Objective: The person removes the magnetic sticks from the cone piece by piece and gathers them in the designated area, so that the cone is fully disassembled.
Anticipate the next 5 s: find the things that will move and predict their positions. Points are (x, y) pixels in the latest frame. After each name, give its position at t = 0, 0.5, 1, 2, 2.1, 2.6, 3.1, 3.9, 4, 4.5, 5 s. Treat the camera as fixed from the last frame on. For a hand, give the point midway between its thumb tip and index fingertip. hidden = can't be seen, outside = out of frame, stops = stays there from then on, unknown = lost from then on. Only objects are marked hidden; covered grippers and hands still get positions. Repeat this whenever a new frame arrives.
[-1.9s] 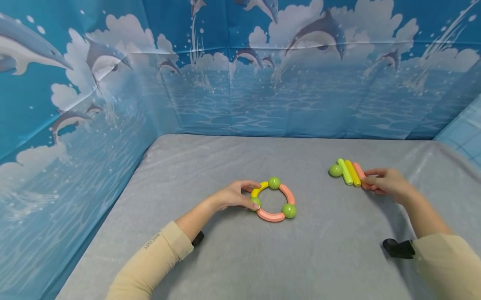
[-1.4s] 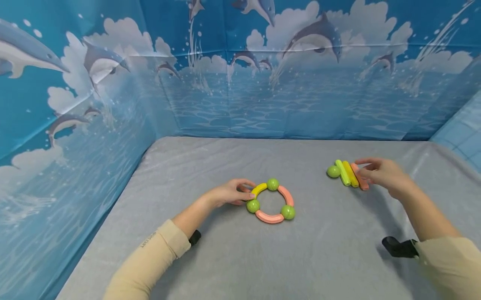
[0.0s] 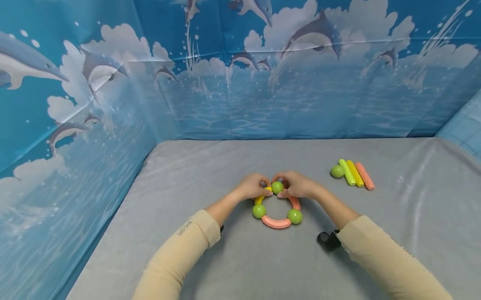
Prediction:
yellow curved magnetic stick: (262, 195) (261, 195) (260, 195) (245, 203) (243, 205) (237, 216) (235, 221) (233, 226) (233, 225) (227, 219) (227, 219)
pink curved magnetic stick: (294, 201) (294, 201) (294, 202) (308, 207) (310, 208) (312, 216) stops
green magnetic ball: (277, 187) (277, 188) (277, 188) (301, 186) (304, 187) (312, 193) (315, 197) stops
green magnetic ball: (259, 211) (259, 211) (259, 214) (259, 217) (259, 217) (257, 223) stops
left hand: (280, 192) (279, 191) (279, 193) (259, 194) (257, 196) (251, 205) (245, 213) (243, 213) (243, 211) (262, 202) (306, 209)
right hand: (282, 191) (283, 191) (283, 192) (306, 189) (308, 190) (314, 196) (319, 200) stops

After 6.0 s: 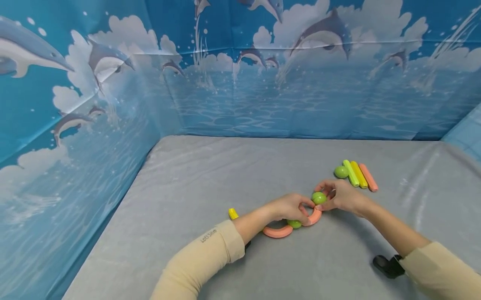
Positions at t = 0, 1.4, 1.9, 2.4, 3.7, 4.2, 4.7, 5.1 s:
green magnetic ball: (319, 198) (347, 183) (346, 181) (346, 180) hidden (345, 182) stops
left hand: (321, 215) (321, 216) (322, 215) (322, 216) (305, 223) (307, 225) stops
right hand: (323, 201) (351, 184) (351, 183) (351, 183) (333, 197) (330, 200) (315, 223) (316, 228)

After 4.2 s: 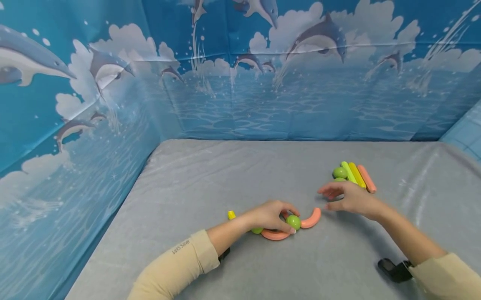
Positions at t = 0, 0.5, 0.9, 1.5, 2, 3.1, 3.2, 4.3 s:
pink curved magnetic stick: (313, 220) (311, 222) (311, 225) (318, 206) (310, 185) (307, 181) stops
left hand: (305, 225) (305, 225) (305, 226) (305, 226) (306, 225) (306, 225) (305, 225) (287, 232)
right hand: (327, 200) (312, 223) (313, 229) (317, 201) (314, 179) (312, 175) (313, 175) (299, 213)

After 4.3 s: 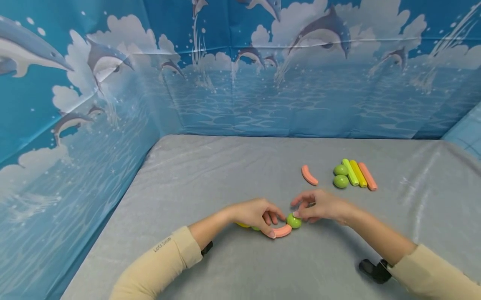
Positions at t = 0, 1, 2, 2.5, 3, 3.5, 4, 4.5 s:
green magnetic ball: (294, 221) (293, 219) (325, 203) (345, 194) (348, 192) (348, 191) (348, 191) hidden
left hand: (287, 229) (289, 231) (289, 231) (288, 231) (289, 231) (289, 231) (284, 228) (270, 224)
right hand: (300, 211) (296, 223) (325, 204) (346, 193) (349, 191) (351, 190) (355, 188) (334, 186)

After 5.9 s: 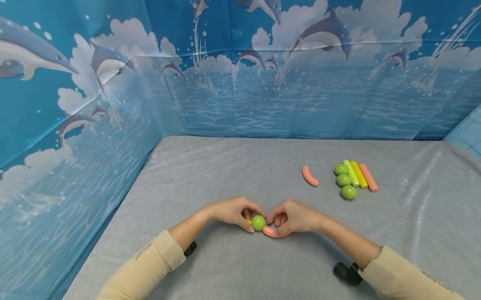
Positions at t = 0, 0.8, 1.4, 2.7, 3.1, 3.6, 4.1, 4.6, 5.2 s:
pink curved magnetic stick: (273, 232) (271, 233) (274, 226) (298, 181) (301, 186) stops
left hand: (267, 225) (267, 225) (267, 226) (268, 226) (268, 226) (268, 226) (264, 223) (255, 224) (255, 227)
right hand: (279, 231) (276, 236) (281, 231) (304, 180) (305, 177) (307, 179) (305, 182) (280, 204) (262, 220)

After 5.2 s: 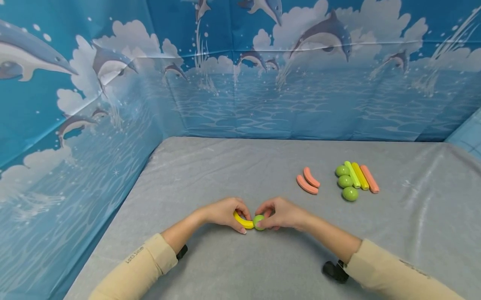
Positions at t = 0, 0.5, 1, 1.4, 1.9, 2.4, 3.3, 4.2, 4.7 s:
yellow curved magnetic stick: (242, 221) (242, 219) (246, 201) (248, 187) (250, 183) (256, 186) (269, 190) (291, 192) (296, 186)
green magnetic ball: (259, 222) (261, 219) (265, 206) (267, 195) (267, 193) (271, 201) (304, 209) (354, 208) (353, 209)
left hand: (256, 228) (257, 225) (260, 201) (256, 180) (257, 176) (266, 180) (279, 183) (300, 183) (304, 179)
right hand: (264, 222) (264, 219) (269, 204) (270, 193) (270, 191) (274, 199) (305, 208) (353, 209) (353, 210)

